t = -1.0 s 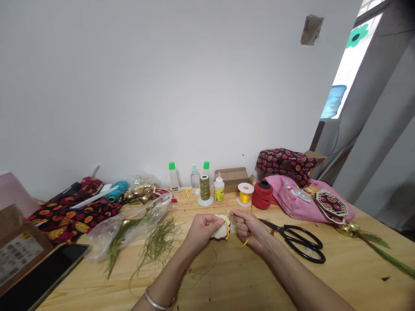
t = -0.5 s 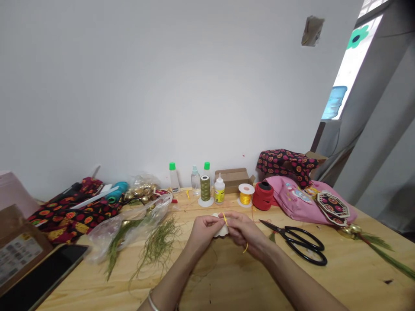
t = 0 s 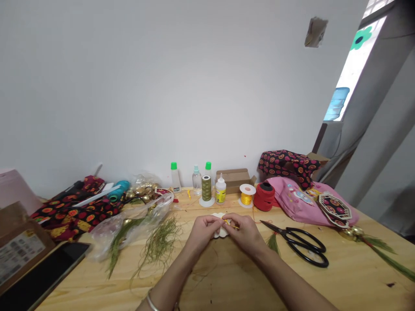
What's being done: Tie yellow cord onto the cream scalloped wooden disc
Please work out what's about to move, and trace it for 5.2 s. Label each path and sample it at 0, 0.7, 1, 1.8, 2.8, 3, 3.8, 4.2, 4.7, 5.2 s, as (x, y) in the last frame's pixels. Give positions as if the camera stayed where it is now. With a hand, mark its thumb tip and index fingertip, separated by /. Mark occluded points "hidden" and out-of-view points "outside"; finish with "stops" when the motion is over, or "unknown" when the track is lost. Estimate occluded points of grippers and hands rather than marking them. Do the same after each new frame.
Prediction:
left hand: (225, 220)/(226, 226) (223, 220)/(222, 222) (222, 220)/(219, 211) (227, 222)/(222, 212) (227, 224)/(229, 224) (227, 223)/(230, 223) (227, 223)/(229, 222) (232, 228)/(233, 225) (232, 230)/(232, 234) (229, 225)/(232, 229)
right hand: (225, 223)/(222, 220) (226, 224)/(222, 224) (226, 224)/(223, 223) (231, 220)/(230, 223) (236, 210)/(238, 213) (237, 209)/(238, 211) (238, 210)/(239, 209) (238, 208)/(239, 207) (238, 208)/(240, 206) (242, 206)/(244, 204)

